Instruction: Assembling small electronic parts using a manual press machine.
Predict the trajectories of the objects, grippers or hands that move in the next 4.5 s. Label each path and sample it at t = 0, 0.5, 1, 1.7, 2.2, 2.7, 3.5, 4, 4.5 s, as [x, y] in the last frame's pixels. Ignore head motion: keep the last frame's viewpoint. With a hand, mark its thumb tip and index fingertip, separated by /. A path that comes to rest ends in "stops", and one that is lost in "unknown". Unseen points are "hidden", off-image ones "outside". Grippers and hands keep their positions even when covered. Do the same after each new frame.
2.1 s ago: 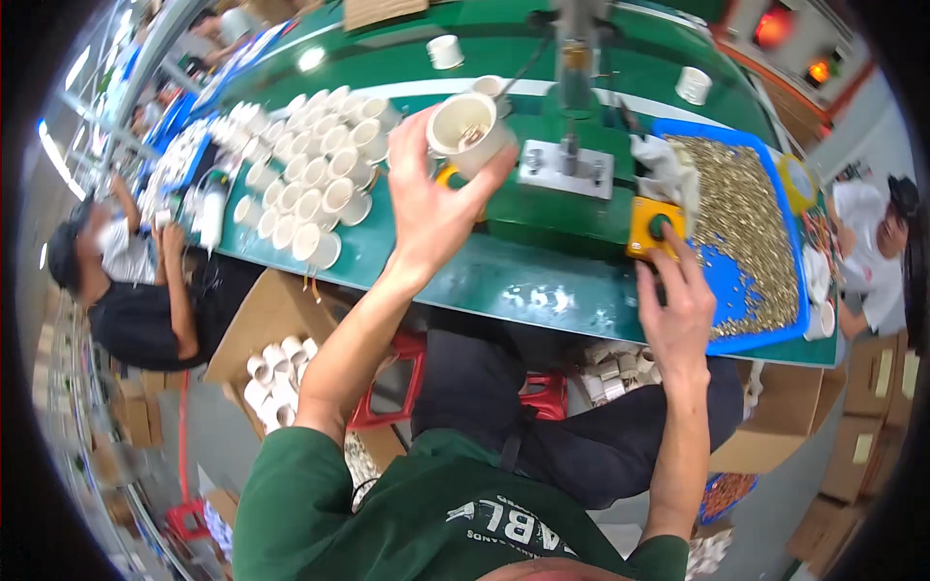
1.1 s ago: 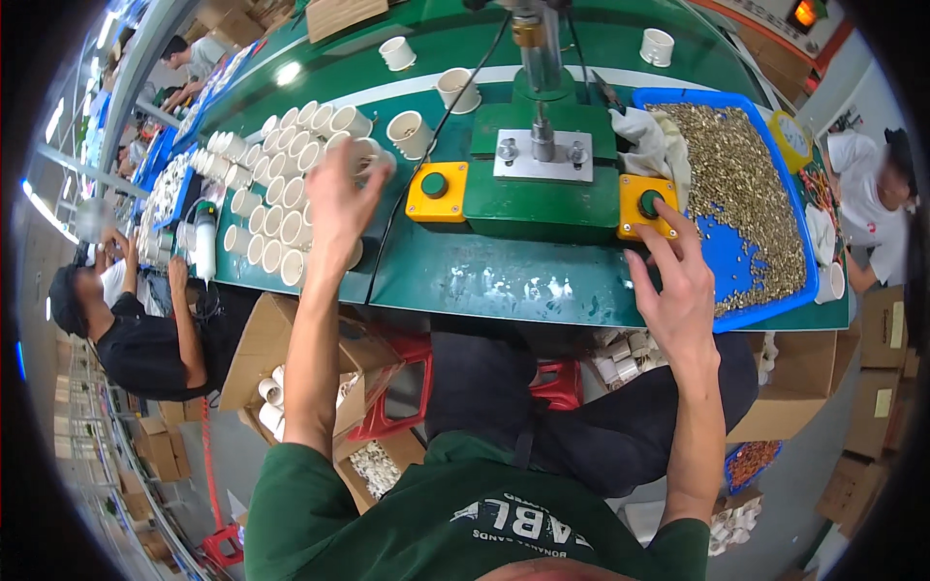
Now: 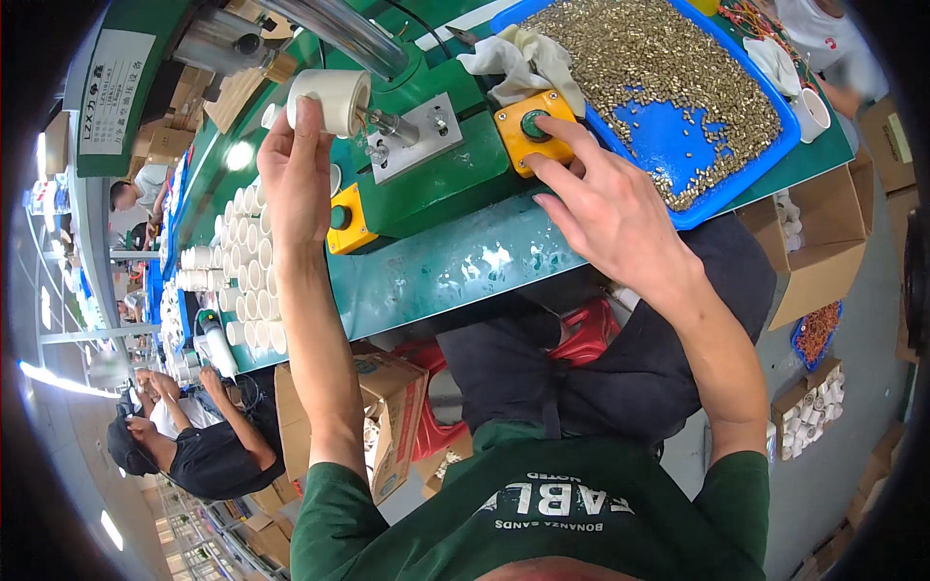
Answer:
white plastic lamp socket: [328, 103] [361, 105] stops
left hand: [300, 103]/[321, 90] [399, 133]/[367, 97] [363, 222]/[344, 212] [357, 223]/[331, 215] [368, 224]/[340, 213] [380, 222]/[349, 211] [384, 221]/[353, 210] [381, 220]/[355, 214] [418, 120]/[364, 109]
right hand: [556, 199]/[545, 167] [553, 199]/[540, 163] [566, 193]/[542, 141] [646, 129]/[645, 116] [538, 55]/[539, 45] [381, 79]/[378, 55] [393, 74]/[404, 58] [556, 141]/[553, 121] [571, 155]/[553, 124]

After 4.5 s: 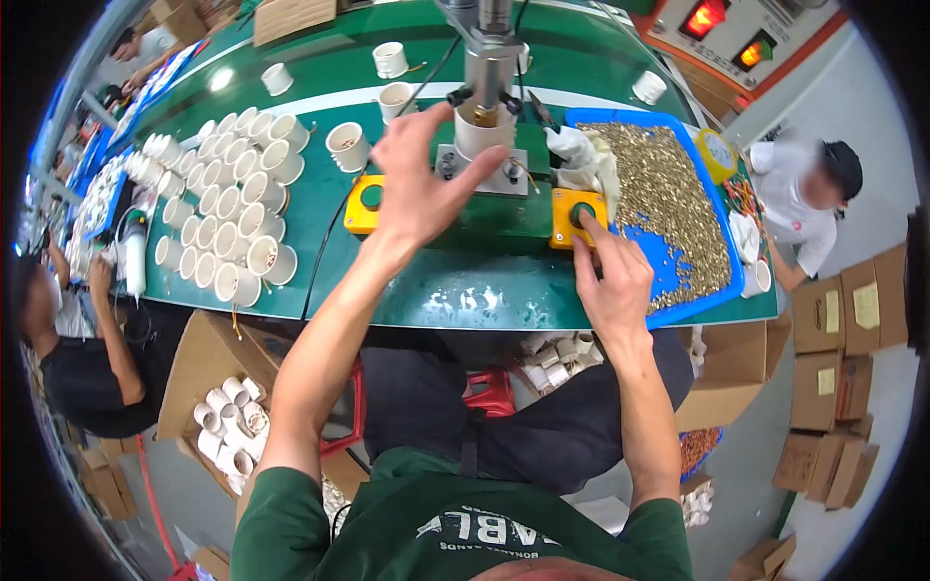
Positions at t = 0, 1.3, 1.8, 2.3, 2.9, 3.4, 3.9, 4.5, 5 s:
white plastic lamp socket: [272, 260] [272, 260] [263, 243] [242, 222] stops
white plastic lamp socket: [484, 131] [167, 281] [157, 283] [157, 283] hidden hidden hidden hidden hidden
white plastic lamp socket: [276, 78] [276, 78] [276, 78] [276, 78] [276, 78] [276, 78] [303, 82] [391, 99] [431, 91]
white plastic lamp socket: [237, 285] [237, 285] [228, 268] [220, 254] stops
left hand: [493, 157]/[452, 119] [181, 276]/[165, 280] [292, 251]/[280, 229] [239, 255]/[239, 235] [214, 273]/[151, 266] [218, 103]/[203, 90] [237, 85]/[219, 85] [359, 72]/[393, 66] [401, 66]/[429, 61]
right hand: [583, 244]/[586, 216] [590, 247]/[591, 208] [594, 251]/[596, 211] [597, 252]/[599, 212] [592, 256]/[594, 216] [583, 257]/[584, 227] [560, 269]/[564, 240] [551, 279]/[559, 235] [547, 287]/[557, 235]

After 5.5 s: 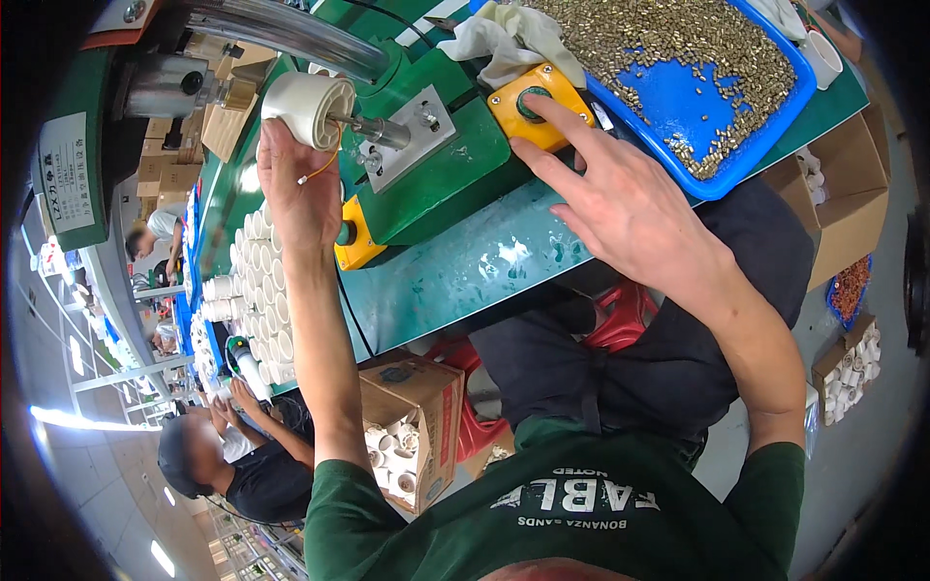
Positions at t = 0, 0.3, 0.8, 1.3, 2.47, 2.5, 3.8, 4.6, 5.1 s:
white plastic lamp socket: [308, 110] [314, 112] [340, 121] [340, 121] [340, 121] [340, 121] [340, 121] [289, 196] [309, 338]
left hand: [255, 127]/[288, 88] [313, 129]/[267, 102] [366, 238]/[347, 226] [354, 237]/[341, 240] [390, 232]/[364, 226] [392, 231]/[366, 224] [380, 201]/[347, 205] [338, 170]/[289, 179] [337, 337]/[289, 337]
right hand: [572, 206]/[531, 149] [573, 208]/[529, 147] [575, 206]/[527, 142] [605, 107]/[596, 76] [343, 79]/[361, 57] [349, 80]/[363, 58] [561, 143]/[553, 120] [584, 143]/[570, 121] [583, 145]/[572, 126]

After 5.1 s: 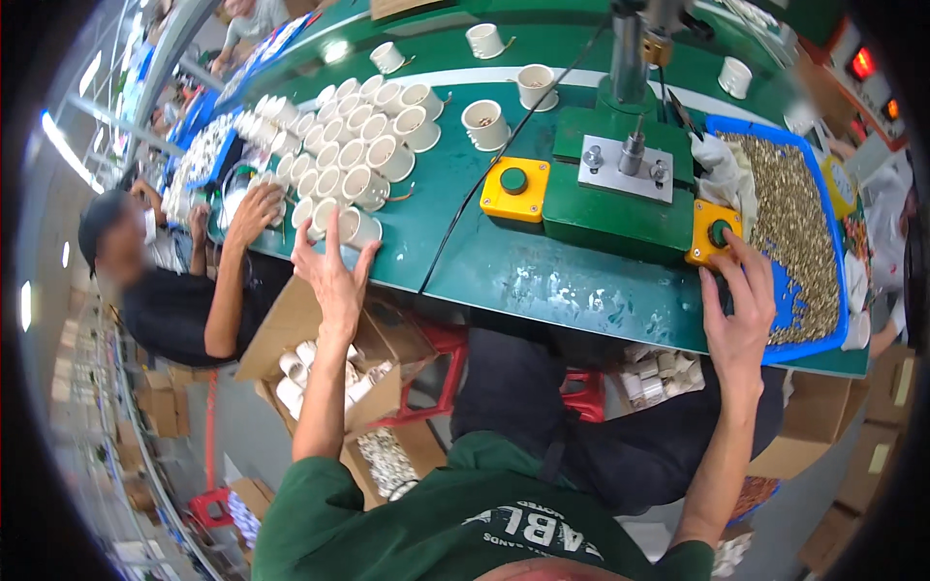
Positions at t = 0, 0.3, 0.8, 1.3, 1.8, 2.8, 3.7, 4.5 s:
white plastic lamp socket: [387, 58] [387, 58] [373, 62] [556, 76] [604, 85] [636, 125] stops
left hand: [373, 247]/[334, 211] [348, 80]/[331, 68] [371, 54]/[357, 55] [500, 52]/[530, 48] [546, 51]/[571, 42] [496, 200]/[493, 174] [499, 196]/[484, 170] [495, 202]/[488, 179]
right hand: [713, 274]/[720, 260] [710, 273]/[719, 259] [693, 290]/[709, 268] [692, 283]/[705, 265] [684, 289]/[701, 264] [684, 287]/[699, 252] [759, 304]/[764, 291] [747, 309]/[749, 309]

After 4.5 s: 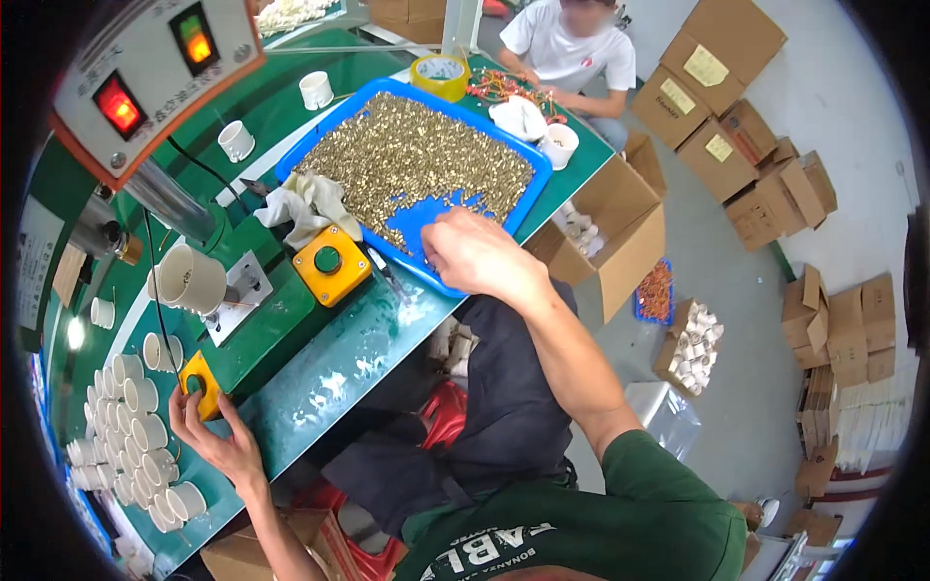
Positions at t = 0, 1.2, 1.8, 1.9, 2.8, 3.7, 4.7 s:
white plastic lamp socket: [189, 279] [189, 279] [189, 279] [189, 279] [189, 279] [175, 267] [153, 526]
left hand: [213, 398]/[192, 391] [239, 389]/[211, 385] unknown
right hand: [440, 255]/[444, 251] [198, 254]/[193, 231] [203, 257]/[205, 244] [204, 256]/[205, 244] [346, 286]/[331, 261] [359, 293]/[346, 278] [376, 279]/[366, 266]

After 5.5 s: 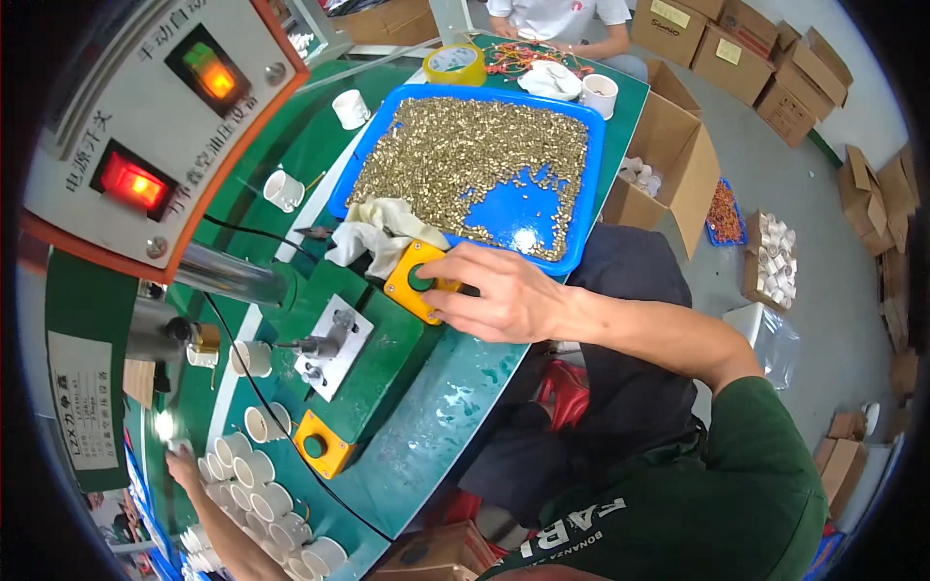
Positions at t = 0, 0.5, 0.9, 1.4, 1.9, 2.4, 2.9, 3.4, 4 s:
white plastic lamp socket: [180, 450] [226, 423] [244, 350] [242, 343] [250, 331] [221, 334] [227, 344] [219, 340] [257, 340]
left hand: [178, 443]/[168, 448] [204, 445]/[205, 409] [212, 378]/[216, 332] [210, 375]/[210, 330] [280, 348]/[227, 314] [226, 353]/[216, 321] [204, 350]/[227, 307] [213, 352]/[222, 307] [329, 442]/[303, 438]
right hand: [452, 311]/[436, 300] [462, 313]/[440, 300] [466, 322]/[446, 304] [469, 319]/[446, 305] [466, 329]/[442, 310] [469, 327]/[443, 308] stops

